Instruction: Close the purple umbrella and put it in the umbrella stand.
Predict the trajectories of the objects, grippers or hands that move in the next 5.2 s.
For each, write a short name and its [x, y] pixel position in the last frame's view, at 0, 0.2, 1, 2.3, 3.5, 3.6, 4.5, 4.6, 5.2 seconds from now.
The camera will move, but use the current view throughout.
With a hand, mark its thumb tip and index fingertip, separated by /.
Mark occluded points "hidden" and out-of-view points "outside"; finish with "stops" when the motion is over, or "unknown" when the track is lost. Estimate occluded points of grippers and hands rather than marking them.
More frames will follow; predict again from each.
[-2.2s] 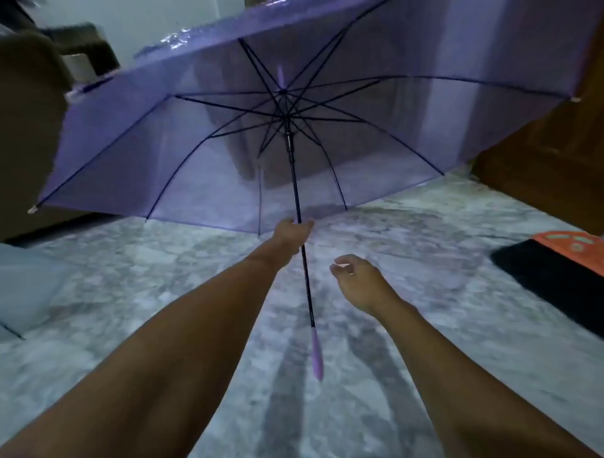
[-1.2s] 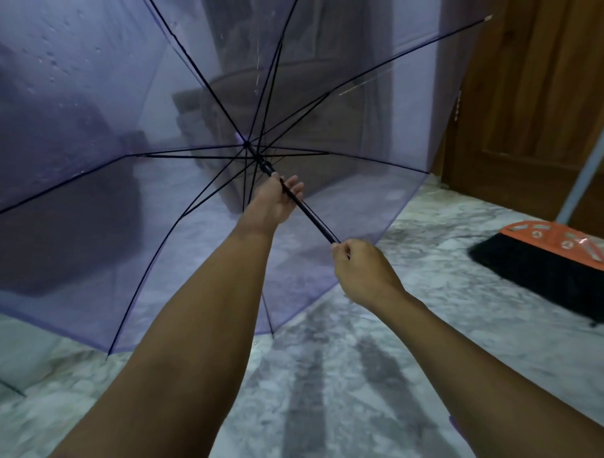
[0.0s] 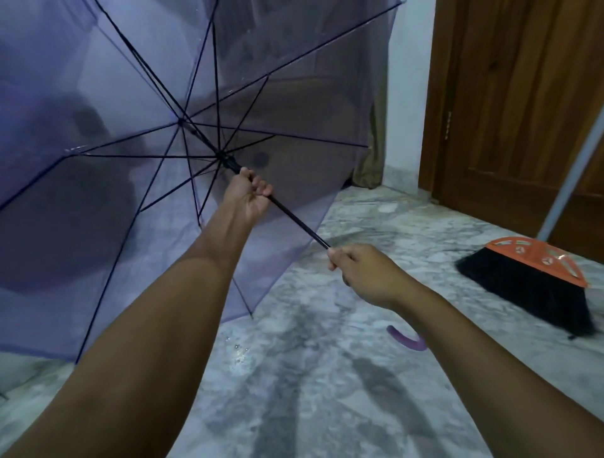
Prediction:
purple umbrella: [225, 159] [239, 146] [304, 156] [337, 183] hidden hidden hidden hidden hidden
left hand: [251, 177]/[251, 178] [286, 178]/[290, 186] [330, 186]/[339, 199] [297, 221]/[292, 164] unknown
right hand: [331, 246]/[330, 271] [323, 223]/[328, 247] [340, 204]/[330, 233] [385, 190]/[393, 223] unknown

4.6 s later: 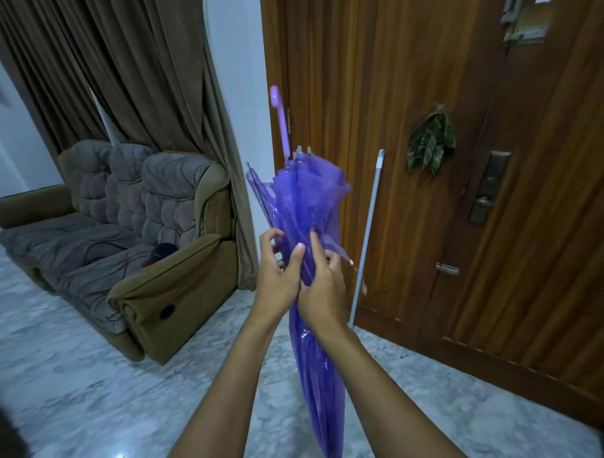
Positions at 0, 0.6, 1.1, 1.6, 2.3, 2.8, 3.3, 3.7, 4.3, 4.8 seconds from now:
purple umbrella: [307, 269] [277, 269] [276, 273] [274, 281] [286, 289] [277, 293] [270, 287] [276, 286] [274, 284] [277, 279]
left hand: [301, 246]/[288, 235] [261, 233]/[269, 229] [259, 236]/[254, 230] [288, 263]/[274, 243] [289, 255]/[280, 228] [302, 283]/[284, 221] [272, 273]/[255, 220] [278, 282]/[270, 227] [294, 278]/[277, 242] [282, 282]/[269, 241]
right hand: [298, 272]/[315, 225] [285, 255]/[271, 238] [298, 243]/[297, 221] [287, 242]/[286, 246] [295, 244]/[296, 254] [293, 246]/[301, 259] [293, 247]/[298, 255] [300, 243]/[303, 248] [282, 250]/[288, 252] [291, 254]/[289, 258]

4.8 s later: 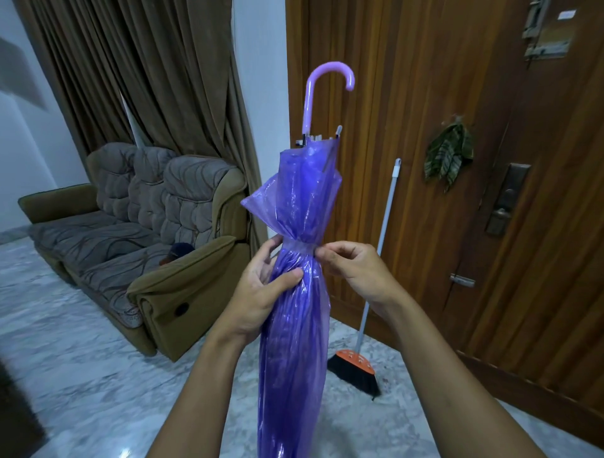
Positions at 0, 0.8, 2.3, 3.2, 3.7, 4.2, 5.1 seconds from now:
purple umbrella: [300, 274] [290, 271] [295, 258] [315, 261] [324, 258] [336, 259] [329, 247]
left hand: [305, 276]/[293, 238] [313, 276]/[281, 230] [302, 274]/[292, 231] [339, 274]/[316, 221] [326, 273]/[318, 231] [354, 281]/[337, 223] [333, 264]/[319, 226]
right hand: [314, 250]/[311, 255] [306, 242]/[307, 246] [320, 243]/[317, 241] [330, 234]/[333, 237] [338, 244]/[339, 248] [342, 241]/[350, 243] [344, 239]/[348, 239]

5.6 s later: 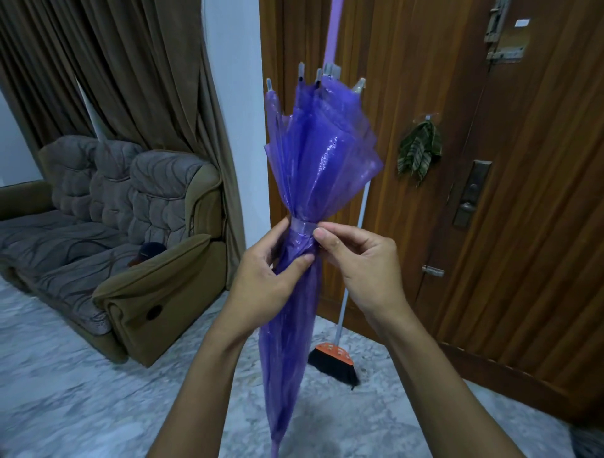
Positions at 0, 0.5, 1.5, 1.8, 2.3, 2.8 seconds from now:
purple umbrella: [302, 236] [314, 240] [319, 254] [320, 260] [343, 262] [457, 271]
left hand: [312, 258]/[293, 212] [317, 263]/[305, 225] [320, 260]/[317, 218] [320, 265]/[318, 226] [340, 260]/[339, 223] [461, 277]/[455, 242]
right hand: [316, 234]/[316, 223] [334, 232]/[324, 226] [334, 232]/[315, 231] [330, 237]/[315, 233] [354, 238]/[363, 230] [489, 256]/[487, 242]

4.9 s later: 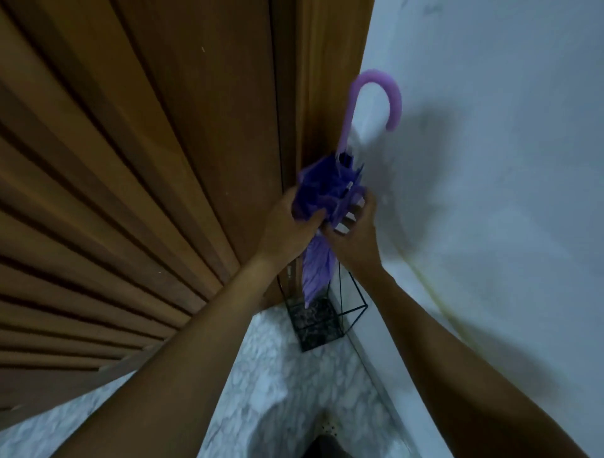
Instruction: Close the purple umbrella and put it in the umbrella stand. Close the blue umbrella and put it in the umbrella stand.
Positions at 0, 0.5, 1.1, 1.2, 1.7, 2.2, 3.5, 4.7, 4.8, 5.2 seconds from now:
purple umbrella: [324, 212] [316, 268] [321, 273] [320, 272] [319, 299] [319, 299] hidden hidden hidden hidden
left hand: [323, 211]/[317, 192] [317, 268]/[309, 256] [316, 275]/[306, 263] [311, 273]/[305, 265] [146, 348]/[147, 325] unknown
right hand: [319, 223]/[350, 190] [312, 276]/[327, 251] [317, 277]/[336, 254] [321, 272]/[334, 256] [186, 308]/[200, 275] unknown

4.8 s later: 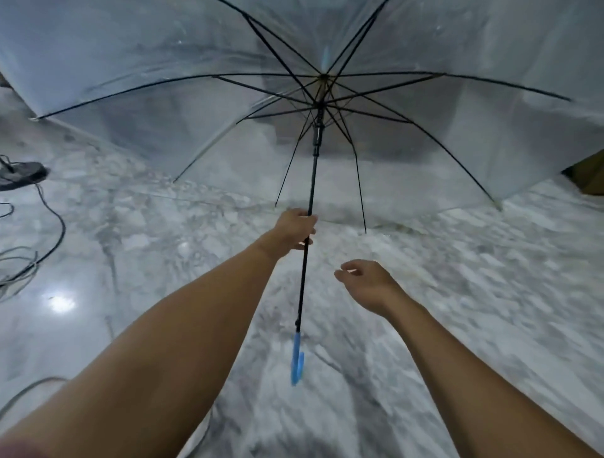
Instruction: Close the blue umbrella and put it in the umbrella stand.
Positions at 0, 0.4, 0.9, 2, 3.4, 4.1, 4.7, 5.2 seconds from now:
translucent blue umbrella: [317, 142] [361, 127] [340, 122] [380, 93] [524, 19] [480, 76] [535, 21] hidden
left hand: [317, 216]/[314, 218] [370, 198]/[370, 205] [341, 130]/[362, 148] [393, 127]/[401, 135] [511, 124]/[525, 143] [491, 153]/[523, 161] [407, 107]/outside unknown
right hand: [336, 268]/[340, 265] [375, 240]/[364, 254] [406, 237]/[391, 259] [447, 234]/[430, 249] [520, 172]/[481, 192] [513, 183]/[476, 201] outside unknown

